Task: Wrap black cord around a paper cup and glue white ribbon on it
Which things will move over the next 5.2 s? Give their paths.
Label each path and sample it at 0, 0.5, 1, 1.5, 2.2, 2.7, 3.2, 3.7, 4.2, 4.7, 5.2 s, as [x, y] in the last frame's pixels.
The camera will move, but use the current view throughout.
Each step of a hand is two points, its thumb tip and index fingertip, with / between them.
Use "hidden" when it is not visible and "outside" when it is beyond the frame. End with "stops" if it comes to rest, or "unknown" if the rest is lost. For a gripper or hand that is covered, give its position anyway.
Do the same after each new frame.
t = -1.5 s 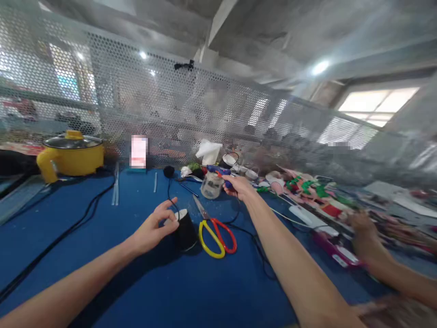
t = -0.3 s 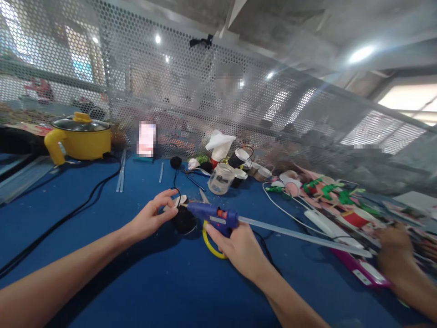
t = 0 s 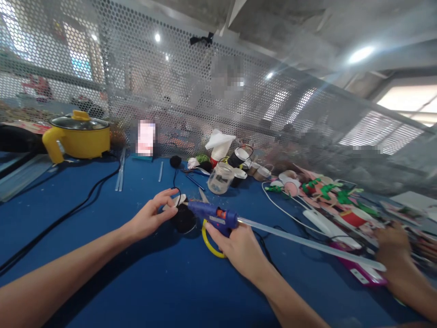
blue hot glue gun: [218, 218] [216, 219] [216, 220] [220, 213] [218, 217] [214, 221] [218, 217] [220, 207] [220, 208] [221, 211] [217, 216]
right hand: [207, 222]/[206, 222] [206, 224]/[205, 221] [206, 223]/[204, 222] [209, 220]/[209, 221] [207, 223]/[207, 223] [204, 226]/[204, 232] [207, 223]/[207, 223] [211, 214]/[220, 231] [210, 216]/[215, 230] [208, 219]/[211, 229] [208, 223]/[208, 228]

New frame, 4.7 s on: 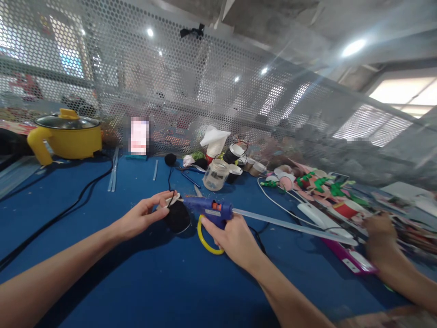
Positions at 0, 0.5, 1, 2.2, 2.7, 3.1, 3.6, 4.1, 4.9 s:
paper cup wrapped in black cord: [178, 214] [178, 215] [178, 214] [176, 215] [177, 215] [176, 217] [183, 228] [181, 229] [178, 229]
blue hot glue gun: [214, 209] [210, 214] [214, 206] [227, 165] stops
black cord: [169, 181] [169, 181] [169, 182] [165, 181] [166, 182] [172, 182] [188, 184] [189, 190] [186, 188]
left hand: [173, 208]/[164, 215] [173, 208]/[163, 215] [173, 208]/[165, 215] [170, 210]/[164, 215] [171, 212]/[165, 217] [171, 211]/[165, 215] [177, 215]/[173, 222] [173, 214]/[168, 221] [173, 222]/[175, 215]
right hand: [202, 217]/[205, 226] [201, 221]/[201, 226] [204, 215]/[211, 231] [222, 158]/[220, 164] [173, 177]/[182, 197] [179, 190]/[178, 197] [194, 200]/[194, 201] [191, 206]/[194, 210] [191, 209]/[192, 216]

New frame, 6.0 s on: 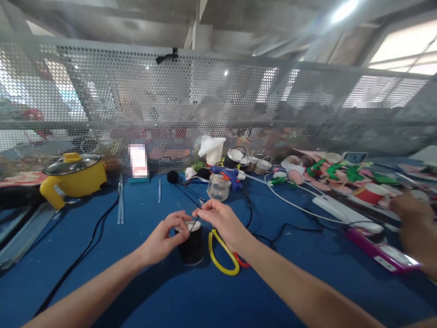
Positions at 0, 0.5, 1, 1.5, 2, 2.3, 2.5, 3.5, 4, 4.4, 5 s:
paper cup wrapped in black cord: [190, 243] [196, 259] [187, 253] [186, 248] [185, 243] [183, 234] stops
blue hot glue gun: [229, 174] [229, 174] [229, 174] [226, 171] [226, 196] [227, 218] [224, 230] [220, 235] [221, 232] [222, 231] [219, 236]
black cord: [194, 203] [188, 207] [161, 200] [161, 199] [164, 199] stops
left hand: [191, 232]/[185, 237] [196, 242]/[190, 250] [183, 238]/[178, 247] [183, 238]/[179, 246] [181, 229]/[176, 239] [179, 225]/[174, 234] [179, 224]/[174, 235] [179, 227]/[178, 235] stops
right hand: [198, 211]/[203, 213] [172, 154]/[170, 151] [230, 151]/[231, 161] [223, 174]/[228, 179] [221, 214]/[214, 214] [215, 229]/[219, 238] [209, 239]/[220, 251] [206, 244]/[208, 246] [207, 239]/[212, 247] [208, 239]/[214, 248] [206, 244]/[211, 255]

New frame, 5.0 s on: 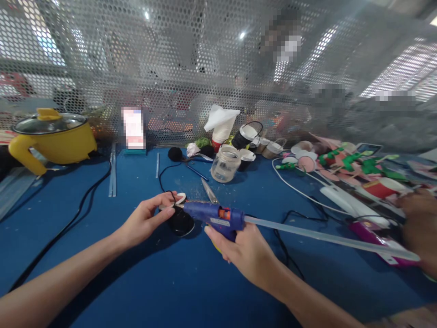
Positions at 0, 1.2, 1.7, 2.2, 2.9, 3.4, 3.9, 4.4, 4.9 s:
blue hot glue gun: [219, 218] [223, 210] [222, 212] [222, 209] [223, 210] [222, 210] [223, 201] [243, 155] [235, 154]
right hand: [207, 227]/[212, 238] [210, 220]/[219, 232] [208, 223]/[219, 236] [209, 221]/[220, 236] [210, 221]/[224, 237] [209, 222]/[223, 240] [212, 212]/[222, 230] [232, 159]/[233, 165] [239, 147]/[247, 163]

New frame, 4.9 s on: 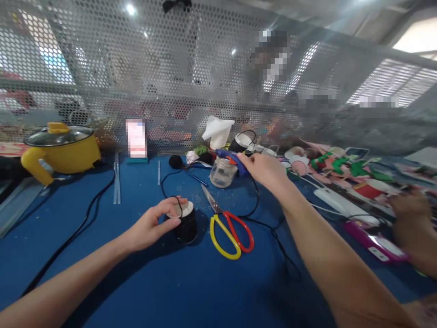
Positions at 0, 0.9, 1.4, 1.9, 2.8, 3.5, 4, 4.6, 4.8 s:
paper cup wrapped in black cord: [185, 223] [185, 222] [185, 222] [185, 222] [181, 228] [191, 231] [187, 221] stops
blue hot glue gun: [232, 160] [236, 161] [236, 161] [236, 161] [236, 161] [236, 161] [235, 161] [243, 167] [230, 205]
black cord: [163, 184] [172, 195] [174, 196] [175, 196] [175, 187] [183, 186] [185, 185] [184, 189] [179, 184]
right hand: [236, 155]/[244, 168] [196, 206]/[201, 212] [198, 206]/[205, 212] [196, 205]/[202, 210] [187, 210]/[192, 216] [197, 200]/[191, 197] [232, 157]/[235, 167] [233, 184]/[229, 182] [219, 220]/[221, 228]

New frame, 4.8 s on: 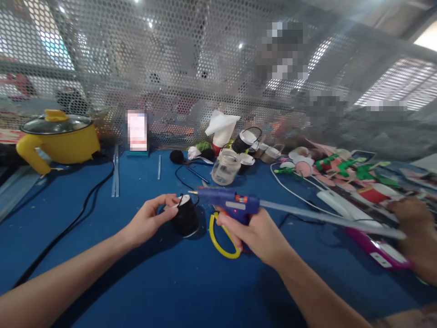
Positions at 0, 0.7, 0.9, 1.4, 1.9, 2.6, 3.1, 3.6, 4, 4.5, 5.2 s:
blue hot glue gun: [232, 203] [225, 219] [224, 221] [226, 217] [227, 213] [227, 208] [227, 212] [226, 214] stops
right hand: [220, 218]/[222, 226] [212, 226]/[216, 236] [211, 227]/[217, 239] [214, 226]/[217, 237] [215, 223]/[226, 241] [216, 218]/[218, 230] [215, 221]/[224, 240] [214, 224]/[229, 242] [214, 223]/[230, 245] [215, 224]/[224, 241] [214, 225]/[226, 243]

